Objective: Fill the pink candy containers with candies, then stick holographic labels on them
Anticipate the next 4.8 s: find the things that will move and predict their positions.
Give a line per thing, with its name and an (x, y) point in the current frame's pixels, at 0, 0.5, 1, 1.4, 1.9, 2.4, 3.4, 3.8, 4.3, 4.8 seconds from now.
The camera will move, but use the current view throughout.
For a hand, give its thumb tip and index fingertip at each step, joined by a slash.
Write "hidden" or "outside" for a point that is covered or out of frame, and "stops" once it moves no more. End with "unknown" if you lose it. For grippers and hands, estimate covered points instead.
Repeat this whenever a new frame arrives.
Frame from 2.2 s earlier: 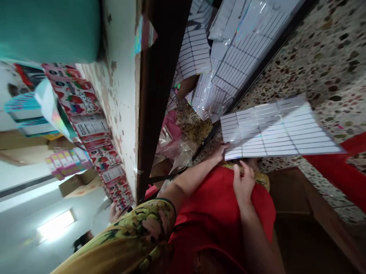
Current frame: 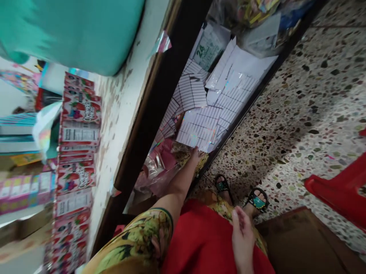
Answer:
white gridded used label sheet: (199, 128) (207, 130) hidden hidden hidden hidden hidden hidden hidden hidden
holographic label sheet with white peeled strips: hidden hidden (44, 135) (44, 135) (43, 132) (19, 137) outside hidden hidden hidden
right hand: (234, 212)/(234, 209) (234, 215)/(235, 212) (253, 270)/(264, 243) unknown

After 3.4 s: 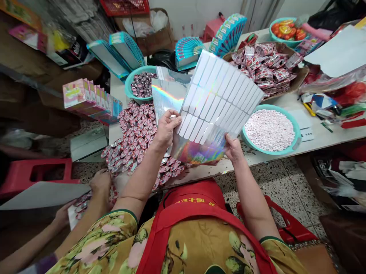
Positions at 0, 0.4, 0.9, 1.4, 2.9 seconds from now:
holographic label sheet with white peeled strips: (214, 109) (256, 167) (311, 211) (293, 230) (262, 180)
left hand: (183, 119)/(176, 116) (228, 163)/(223, 153) (308, 241)/(317, 215) (305, 224)/(298, 221) (249, 171)/(240, 171)
right hand: (228, 134)/(223, 133) (276, 185)/(273, 180) (319, 236)/(309, 227) (329, 238)/(320, 227) (277, 173)/(276, 174)

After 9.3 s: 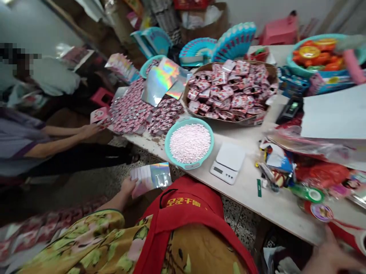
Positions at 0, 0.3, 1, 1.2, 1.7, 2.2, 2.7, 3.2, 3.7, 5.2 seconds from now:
holographic label sheet with white peeled strips: (150, 178) (141, 168) (145, 154) (149, 150) (149, 144) (116, 136) (116, 119) (123, 118) (122, 115) (131, 115)
full holographic label sheet: (158, 84) (158, 84) (158, 84) (158, 84) (158, 84) (158, 84) (158, 84) (158, 85) (159, 75) (155, 77)
left hand: (138, 177)/(134, 179) (132, 169)/(133, 172) (124, 141)/(128, 138) (138, 129)/(136, 122) (139, 131)/(140, 122) (113, 126)/(117, 123) (107, 110)/(114, 113) (116, 108)/(121, 109) (116, 107)/(120, 108) (140, 82)/(142, 80)

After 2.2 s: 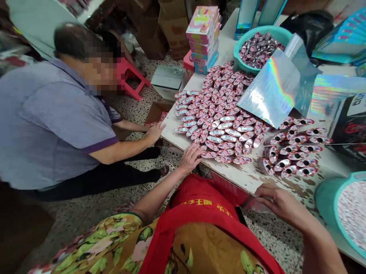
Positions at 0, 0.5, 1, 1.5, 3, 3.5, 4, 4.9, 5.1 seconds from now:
holographic label sheet with white peeled strips: (232, 191) (227, 157) (208, 140) (210, 137) (211, 132) (207, 127) (210, 132) (205, 132) (204, 133)
full holographic label sheet: (272, 89) (272, 89) (272, 91) (288, 74) (275, 77) stops
left hand: (202, 158)/(202, 149) (221, 144)/(220, 144) (205, 126)/(206, 125) (206, 124)/(207, 125) (220, 74)/(219, 70) (214, 83)/(217, 80) (210, 80)/(211, 80) (209, 122)/(212, 122) (206, 124)/(206, 125)
right hand: (256, 196)/(256, 202) (247, 151)/(246, 154) (261, 125)/(273, 111) (297, 97)/(302, 88) (220, 119)/(223, 118) (207, 102)/(210, 101) (216, 122)/(223, 122) (213, 114)/(216, 120) (212, 116)/(215, 121)

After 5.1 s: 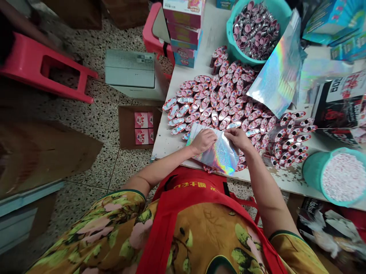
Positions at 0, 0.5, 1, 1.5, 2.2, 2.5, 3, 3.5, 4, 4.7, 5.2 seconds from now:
holographic label sheet with white peeled strips: (214, 150) (215, 147) (215, 147) (215, 147) (215, 147) (215, 147) (218, 148) (203, 139) stops
left hand: (217, 142)/(217, 143) (199, 114)/(194, 117) (181, 95)/(177, 100) (180, 93)/(178, 96) (177, 93)/(176, 93) (180, 96)/(179, 96) (214, 132)/(213, 132) (208, 125)/(211, 123) (208, 129)/(209, 121) (200, 126)/(198, 128) (191, 102)/(188, 107)
right hand: (223, 133)/(224, 135) (209, 117)/(206, 121) (194, 87)/(197, 99) (186, 93)/(193, 100) (193, 91)/(195, 93) (206, 94)/(208, 95) (229, 126)/(227, 122) (215, 123)/(218, 127) (219, 118)/(219, 127) (217, 122)/(218, 122) (196, 105)/(202, 111)

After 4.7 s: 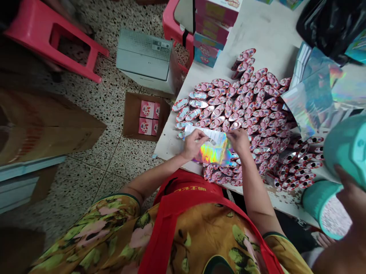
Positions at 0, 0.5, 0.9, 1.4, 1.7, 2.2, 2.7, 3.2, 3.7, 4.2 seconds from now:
holographic label sheet with white peeled strips: (208, 147) (209, 146) (209, 146) (209, 146) (207, 146) (210, 145) (210, 146) (216, 144) stops
left hand: (209, 137)/(206, 139) (204, 110)/(199, 114) (197, 87)/(198, 88) (196, 87)/(195, 88) (196, 85)/(195, 85) (223, 135)/(221, 132) (225, 143)/(226, 141) (220, 114)/(216, 115) (214, 87)/(214, 88) (213, 81)/(212, 78)
right hand: (227, 134)/(228, 133) (209, 114)/(214, 121) (212, 87)/(212, 92) (217, 80)/(219, 81) (225, 134)/(232, 130) (227, 135)/(229, 135) (230, 134)/(228, 134) (235, 115)/(226, 119) (227, 92)/(230, 98) (230, 86)/(234, 85)

